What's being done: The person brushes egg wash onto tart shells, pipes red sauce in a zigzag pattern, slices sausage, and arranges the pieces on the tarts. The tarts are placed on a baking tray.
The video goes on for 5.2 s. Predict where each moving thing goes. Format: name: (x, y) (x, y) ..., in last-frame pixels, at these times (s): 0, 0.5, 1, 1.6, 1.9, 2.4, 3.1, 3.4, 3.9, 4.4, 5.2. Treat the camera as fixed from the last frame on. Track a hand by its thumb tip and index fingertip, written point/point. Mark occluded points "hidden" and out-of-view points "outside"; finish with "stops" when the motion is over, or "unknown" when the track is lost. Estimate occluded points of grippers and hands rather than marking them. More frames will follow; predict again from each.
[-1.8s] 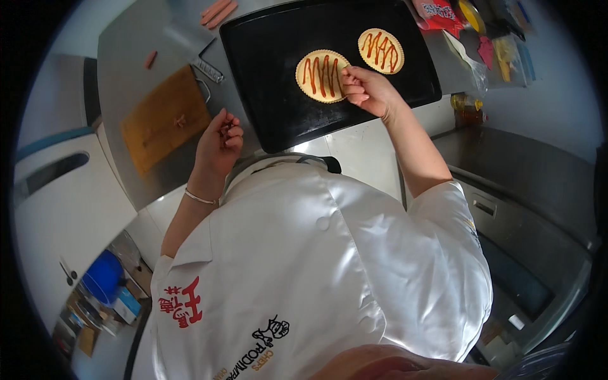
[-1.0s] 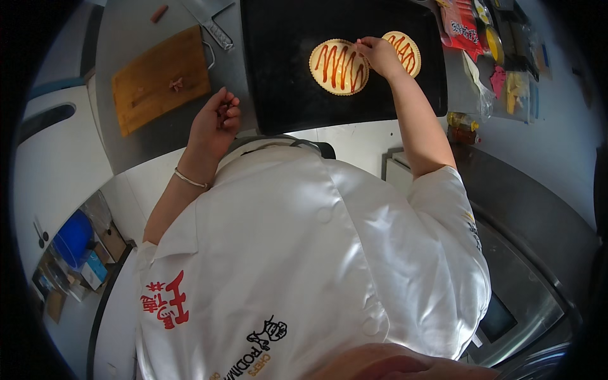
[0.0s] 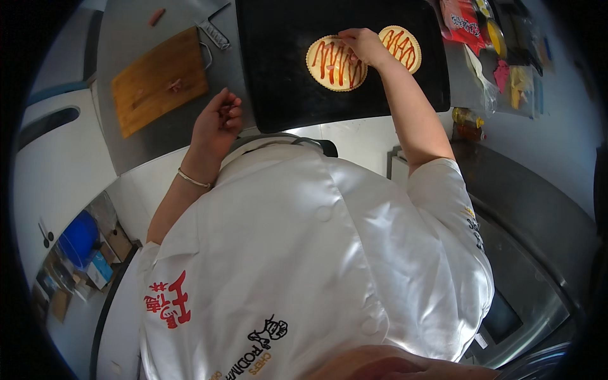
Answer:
handful of chopped sausage pieces: (225, 113) (226, 116) (226, 113) (229, 111) (230, 110) (229, 111) (228, 111) (227, 111) (241, 103) (260, 98) (250, 101)
right hand: (339, 38)/(339, 35) (326, 52)/(320, 50) (358, 36)/(350, 35) (363, 67)/(355, 61) (357, 70)/(349, 64) (359, 65)/(350, 63) (366, 39)/(362, 39) (339, 50)/(341, 46) (254, 108)/(251, 97) (275, 99)/(274, 92) (335, 79)/(337, 75)

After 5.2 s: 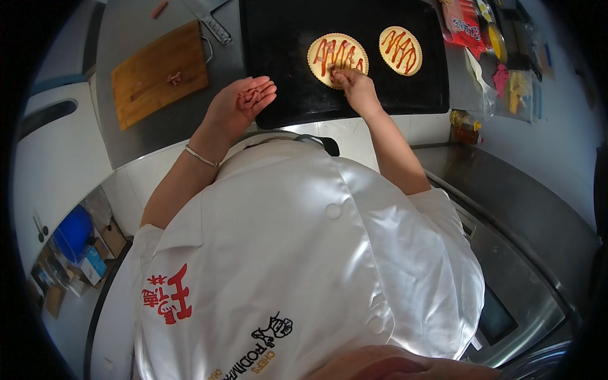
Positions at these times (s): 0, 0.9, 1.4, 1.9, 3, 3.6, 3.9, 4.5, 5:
handful of chopped sausage pieces: (250, 96) (243, 99) (245, 99) (252, 96) (252, 94) (262, 85) (266, 80) (260, 112) (266, 150)
left hand: (251, 78)/(265, 79) (241, 81)/(255, 81) (244, 79)/(258, 80) (251, 74)/(275, 73) (250, 73)/(273, 74) (298, 67)/(303, 58) (149, 79)/(144, 71) (192, 79)/(188, 72) (186, 77)/(186, 73)
right hand: (336, 77)/(338, 73) (368, 54)/(368, 53) (353, 63)/(356, 58) (297, 88)/(301, 78) (371, 62)/(372, 58) (282, 44)/(262, 44) (259, 62)/(250, 68) (260, 91)/(250, 95) (274, 127)/(263, 127)

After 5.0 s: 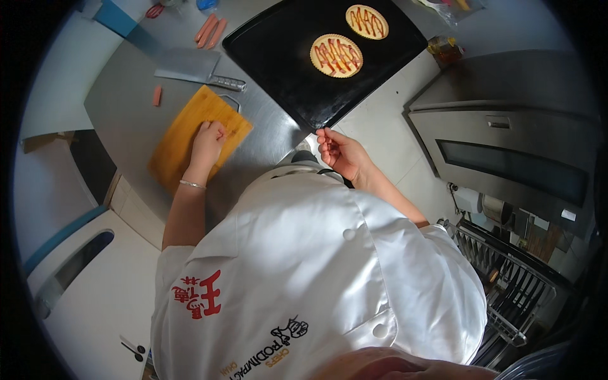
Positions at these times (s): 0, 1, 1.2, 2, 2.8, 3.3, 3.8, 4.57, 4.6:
handful of chopped sausage pieces: (332, 150) (361, 80) (363, 51) (348, 45) (336, 56) stops
small heap of chopped sausage pieces: (221, 134) (217, 140) (214, 142) hidden hidden (197, 162) (217, 154) hidden hidden
left hand: (221, 137)/(220, 134) (214, 142)/(217, 139) (214, 146)/(215, 143) (212, 151)/(212, 146) (213, 140)/(213, 140) (199, 148)/(202, 148) (226, 154)/(220, 152) (194, 160)/(194, 163) (192, 159)/(193, 161)
right hand: (328, 129)/(320, 133) (356, 68)/(353, 74) (359, 48)/(363, 50) (345, 48)/(348, 47) (284, 115)/(283, 116) (261, 126)/(262, 132) (301, 128)/(299, 132) (395, 96)/(391, 101) (398, 96)/(394, 100)

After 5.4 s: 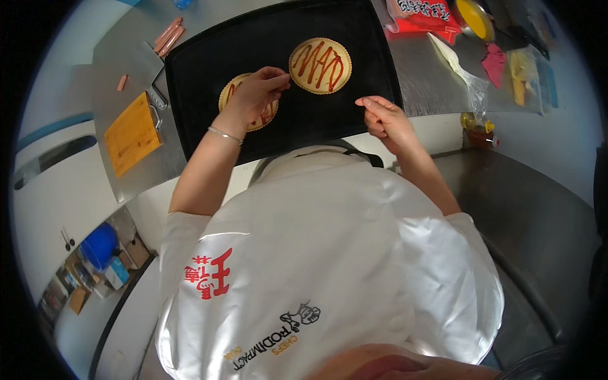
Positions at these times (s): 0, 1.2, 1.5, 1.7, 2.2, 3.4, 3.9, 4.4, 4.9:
small heap of chopped sausage pieces: (282, 83) (300, 57) (301, 48) (292, 54) (285, 57) (319, 98) (302, 131) (297, 135) (295, 139)
left hand: (286, 74)/(287, 74) (302, 54)/(304, 48) (301, 47)/(300, 42) (292, 52)/(293, 44) (286, 56)/(289, 43) (305, 84)/(317, 78) (289, 119)/(300, 114) (284, 124)/(294, 119) (283, 128)/(293, 122)
right hand: (368, 101)/(360, 103) (384, 71)/(377, 76) (382, 72)/(375, 77) (383, 73)/(375, 78) (376, 70)/(369, 76) (323, 64)/(313, 58) (339, 66)/(333, 58) (340, 46)/(337, 42) (312, 53)/(309, 49)

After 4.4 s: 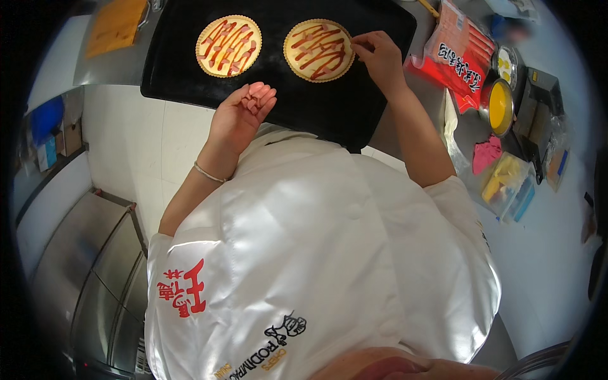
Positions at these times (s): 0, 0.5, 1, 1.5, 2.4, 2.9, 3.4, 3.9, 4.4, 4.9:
small heap of chopped sausage pieces: (252, 103) (248, 106) (245, 105) (249, 101) (283, 94) (266, 96) (268, 97) (277, 97) (281, 97) (272, 98)
left hand: (247, 85)/(259, 86) (243, 89)/(256, 88) (239, 89)/(251, 88) (241, 82)/(263, 80) (286, 76)/(304, 80) (266, 79)/(280, 80) (270, 79)/(285, 80) (279, 74)/(307, 82) (285, 85)/(302, 84) (274, 85)/(288, 81)
right hand: (354, 44)/(354, 39) (323, 35)/(324, 29) (319, 44)/(320, 40) (295, 49)/(292, 43) (350, 36)/(348, 33) (356, 42)/(353, 35) (344, 51)/(346, 45) (289, 98)/(291, 90) (330, 72)/(328, 68) (345, 64)/(347, 58)

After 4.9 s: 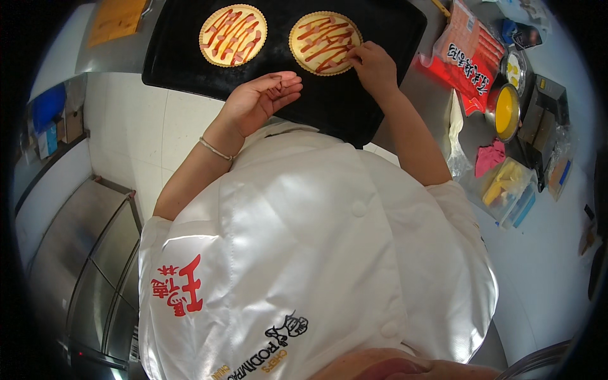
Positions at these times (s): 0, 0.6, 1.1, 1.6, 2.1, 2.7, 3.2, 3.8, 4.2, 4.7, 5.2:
small heap of chopped sausage pieces: (275, 89) (270, 92) (274, 94) (287, 89) (295, 88) hidden hidden hidden hidden hidden (325, 42)
left hand: (279, 76)/(293, 73) (270, 79)/(287, 77) (271, 70)/(296, 79) (283, 76)/(298, 80) (289, 84)/(299, 79) (284, 83)/(285, 80) (279, 83)/(281, 79) (279, 82)/(284, 78) (278, 80)/(286, 77) (283, 83)/(290, 78) (279, 85)/(292, 82)
right hand: (352, 58)/(354, 53) (315, 54)/(314, 49) (283, 100)/(279, 90) (295, 94)/(297, 87) (299, 91)/(300, 84) (312, 49)/(313, 45) (300, 40)/(299, 36) (315, 59)/(315, 58) (336, 28)/(335, 26) (295, 86)/(295, 78) (348, 50)/(351, 47)

